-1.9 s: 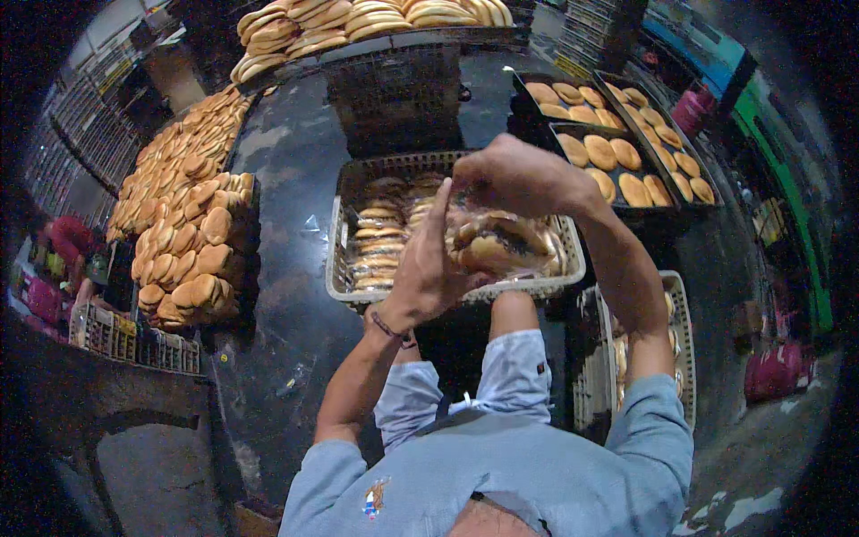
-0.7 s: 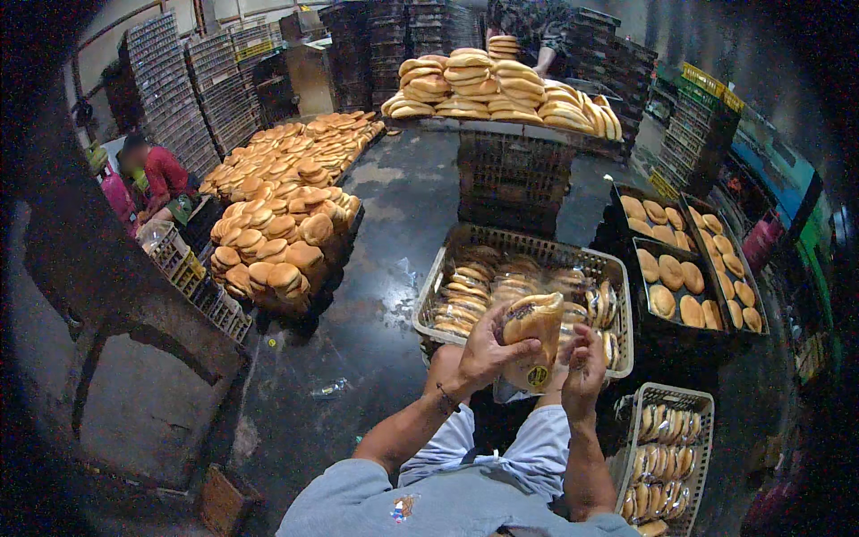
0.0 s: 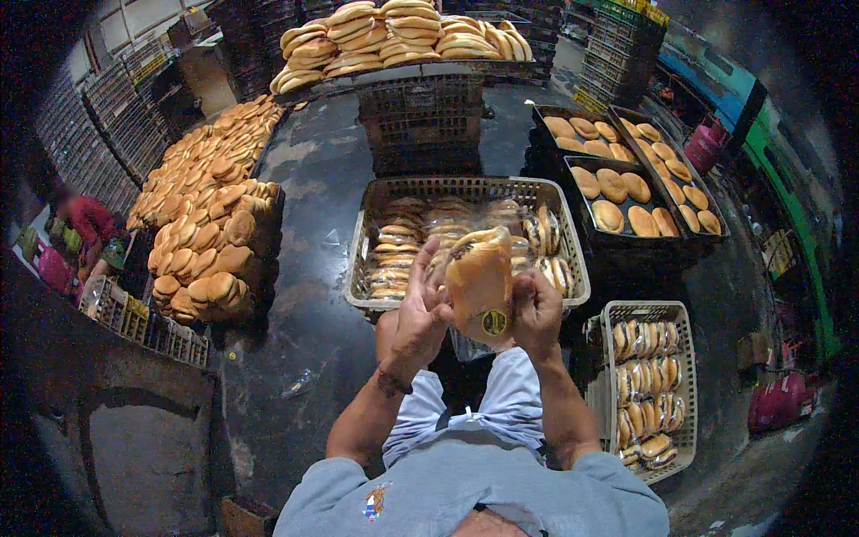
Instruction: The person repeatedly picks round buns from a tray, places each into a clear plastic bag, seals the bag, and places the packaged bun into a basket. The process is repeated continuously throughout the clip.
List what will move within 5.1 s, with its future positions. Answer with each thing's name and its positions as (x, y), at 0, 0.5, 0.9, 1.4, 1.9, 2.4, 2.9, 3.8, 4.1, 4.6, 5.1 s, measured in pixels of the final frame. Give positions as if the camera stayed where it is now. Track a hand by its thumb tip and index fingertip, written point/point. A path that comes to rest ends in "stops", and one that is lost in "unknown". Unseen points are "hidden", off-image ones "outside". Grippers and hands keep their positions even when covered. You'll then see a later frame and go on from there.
bagged filled bun with yellow label: (481, 285) (466, 278) (486, 301) (482, 333) (473, 363) (482, 376) (494, 369) (446, 347) (421, 331) (422, 339) (456, 348)
left hand: (453, 309)/(444, 243) (477, 313)/(452, 252) (482, 339)/(483, 285) (475, 333)/(484, 301) (466, 318)/(472, 319) (494, 344)/(495, 343) (496, 343)/(499, 322) (448, 304)/(435, 280) (421, 330)/(419, 312) (420, 346)/(411, 330) (428, 317)/(432, 318)
right hand: (513, 278)/(506, 292) (509, 296)/(533, 254) (492, 322)/(517, 262) (500, 332)/(502, 304) (501, 354)/(493, 329) (511, 358)/(500, 354) (514, 341)/(526, 333) (468, 326)/(463, 307) (440, 331)/(431, 318) (437, 337)/(441, 325) (510, 316)/(507, 308)

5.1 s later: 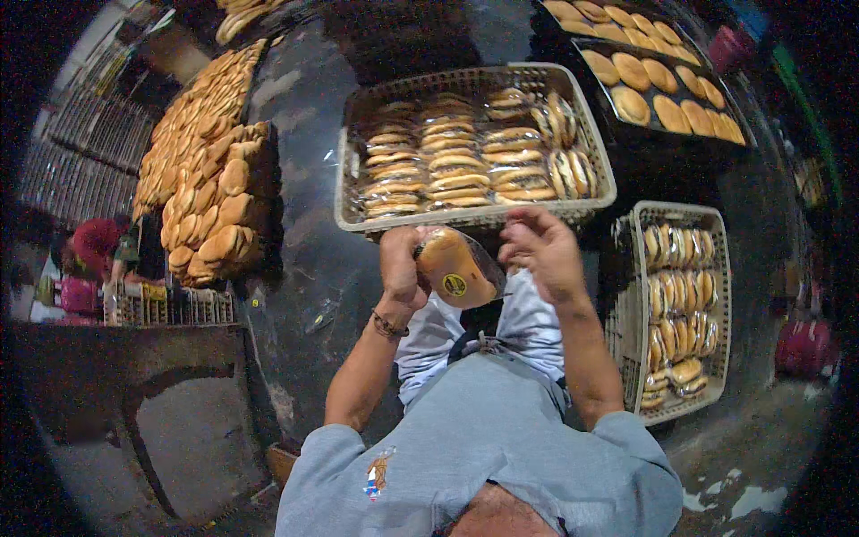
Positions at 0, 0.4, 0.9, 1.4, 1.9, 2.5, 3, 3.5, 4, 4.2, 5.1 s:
bagged filled bun with yellow label: (458, 267) (461, 298) (440, 298) (457, 290) (473, 232) (397, 254) (429, 216) (477, 169) (494, 115) (499, 120) (506, 128)
left hand: (421, 236)/(427, 235) (429, 254)/(455, 259) (411, 246)/(439, 250) (419, 238)/(445, 240) (445, 206)/(467, 194) (417, 221)/(431, 185) (409, 184)/(433, 169) (445, 186)/(470, 185) (429, 243)/(424, 234) (432, 240)/(427, 233) (420, 255)/(417, 246)
right hand: (514, 227)/(511, 216) (579, 319)/(579, 321) (572, 339)/(571, 343) (572, 354)/(579, 355) (591, 363)/(562, 264) (480, 275)/(472, 175) (478, 243)/(481, 181) (508, 215)/(506, 169) (523, 123)/(511, 111) (519, 131)/(510, 118) (521, 126)/(519, 122)

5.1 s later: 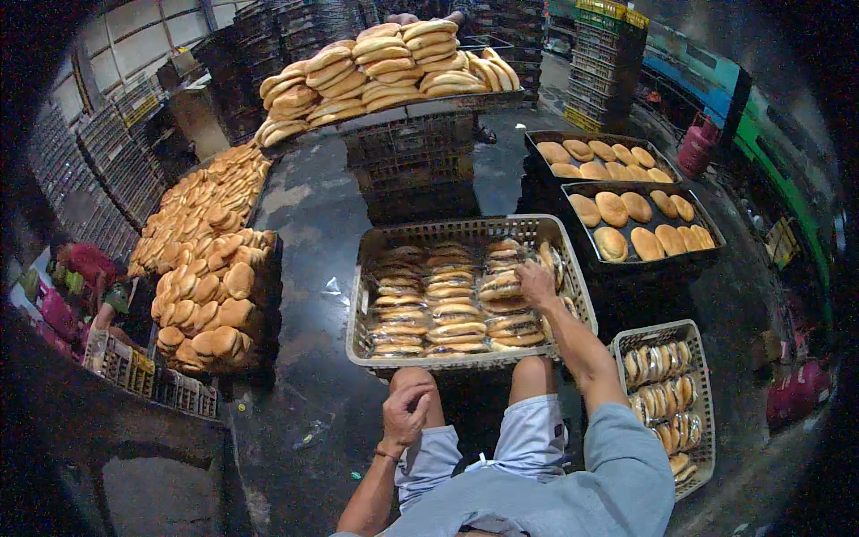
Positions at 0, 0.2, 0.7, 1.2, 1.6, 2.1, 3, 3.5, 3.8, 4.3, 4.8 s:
bagged pale-filled bun with yellow label: (502, 285) (483, 261) (494, 378) (512, 406) (465, 360) (480, 379) (502, 386) (508, 402) (496, 419) (496, 437) (506, 423)
left hand: (427, 395)/(424, 387) (414, 375)/(408, 361) (429, 348)/(433, 342) (499, 421)/(481, 362) (461, 376)/(442, 324) (480, 397)/(465, 325) (494, 426)/(500, 357) (487, 430)/(508, 371) (482, 373)/(489, 368) (499, 399)/(497, 406) (500, 413)/(498, 393)
right hand: (514, 276)/(512, 272) (503, 267)/(503, 255) (521, 348)/(512, 332) (483, 378)/(471, 353) (506, 373)/(509, 361) (528, 355)/(510, 356) (504, 402)/(532, 333) (513, 404)/(517, 369) (509, 407)/(511, 372) (510, 432)/(505, 416) (513, 412)/(516, 374)

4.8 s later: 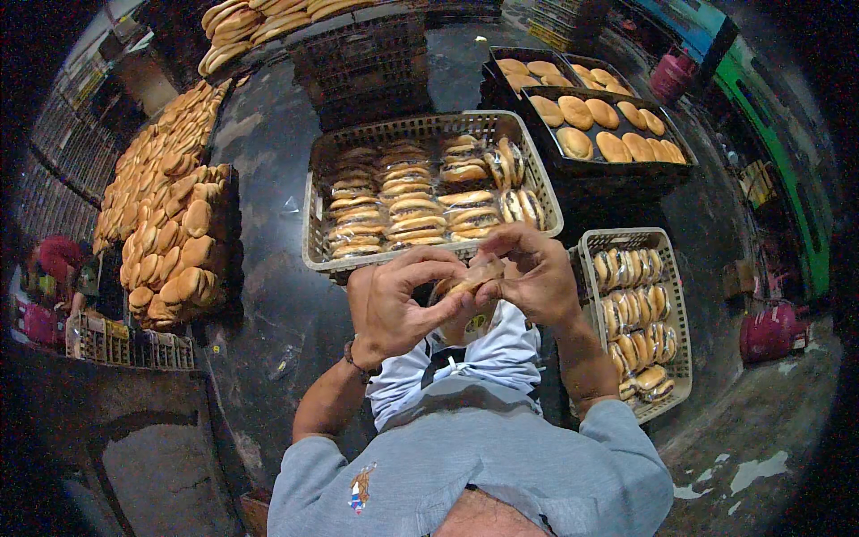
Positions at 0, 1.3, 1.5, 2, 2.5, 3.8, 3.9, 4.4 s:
bagged pale-filled bun with yellow label: (468, 303) (473, 311) (460, 300) (388, 297) (377, 293) (423, 331) stops
left hand: (462, 296)/(459, 274) (458, 279)/(460, 242) (443, 270)/(446, 255) (381, 252)/(367, 230) (384, 312)/(375, 304) (403, 287)/(429, 291) (400, 287)/(427, 289) (403, 275)/(430, 280)
right hand: (476, 291)/(476, 248) (496, 273)/(484, 258) (490, 263)/(470, 253) (416, 266)/(402, 250) (405, 298)/(406, 288) (533, 360)/(535, 361) (524, 363)/(528, 365) (533, 386)/(533, 387)

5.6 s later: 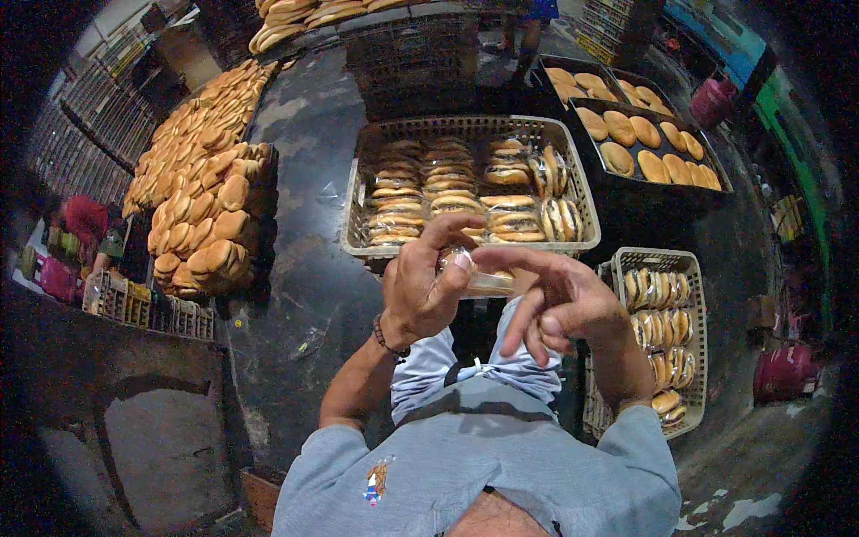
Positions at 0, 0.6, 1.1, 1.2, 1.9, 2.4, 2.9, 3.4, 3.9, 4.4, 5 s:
bagged pale-filled bun with yellow label: (476, 273) (478, 270) (467, 232) (476, 229) (504, 186) stops
bagged filled bun with yellow label: (510, 203) (510, 203) (510, 203) (510, 203) (510, 203) (509, 200) (510, 213) (469, 231) (488, 219) (516, 260) (508, 308)
left hand: (465, 258)/(471, 219) (460, 259)/(458, 213) (429, 214)/(459, 213) (438, 219)/(468, 219) (389, 270)/(412, 270) (412, 259)/(428, 256) (507, 244)/(487, 172) (472, 228)/(449, 185) (498, 256)/(474, 186) (498, 293)/(505, 236) (504, 262)/(501, 269)
right hand: (551, 340)/(483, 264) (472, 305)/(477, 244) (478, 292)/(481, 236) (483, 285)/(486, 229) (524, 189)/(514, 181) (533, 195)/(535, 192) (504, 169)/(496, 148) (512, 240)/(515, 242) (506, 252)/(534, 196) (514, 281)/(522, 224) (530, 309)/(517, 278)

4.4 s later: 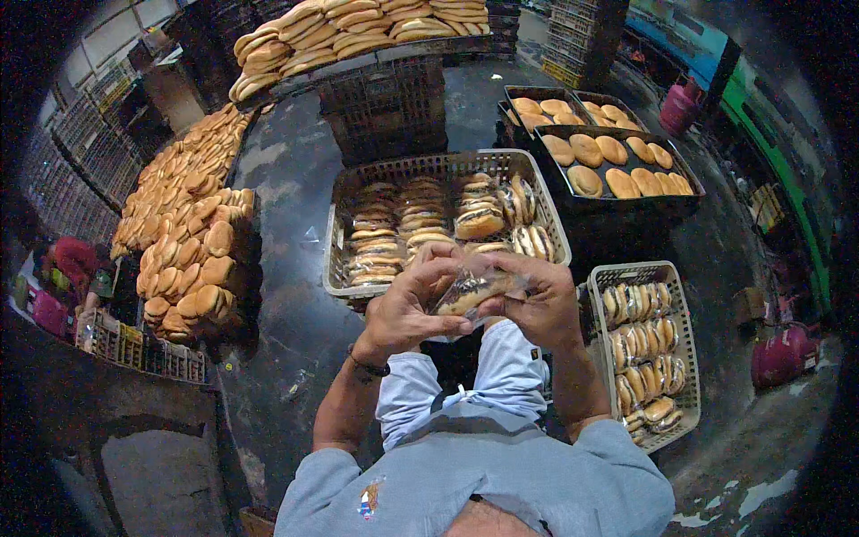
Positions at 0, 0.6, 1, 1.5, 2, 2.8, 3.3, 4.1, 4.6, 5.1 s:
bagged filled bun with yellow label: (476, 291) (473, 335) (489, 338) (491, 332) (464, 312) (410, 325) (404, 312) (416, 347) (410, 344) (445, 325)
left hand: (463, 323)/(466, 270) (467, 295)/(467, 301) (480, 317)/(474, 299) (481, 301)/(477, 258) (453, 270)/(449, 258) (410, 342)/(404, 337) (389, 299)/(398, 292) (407, 296)/(428, 305) (399, 293)/(418, 302) (422, 289)/(435, 281)
right hand: (478, 311)/(482, 257) (496, 335)/(478, 308) (501, 306)/(514, 284) (495, 308)/(501, 293) (473, 275)/(472, 263) (426, 337)/(429, 330) (421, 300)/(424, 294) (537, 394)/(540, 395) (540, 412)/(541, 417) (558, 393)/(558, 390)

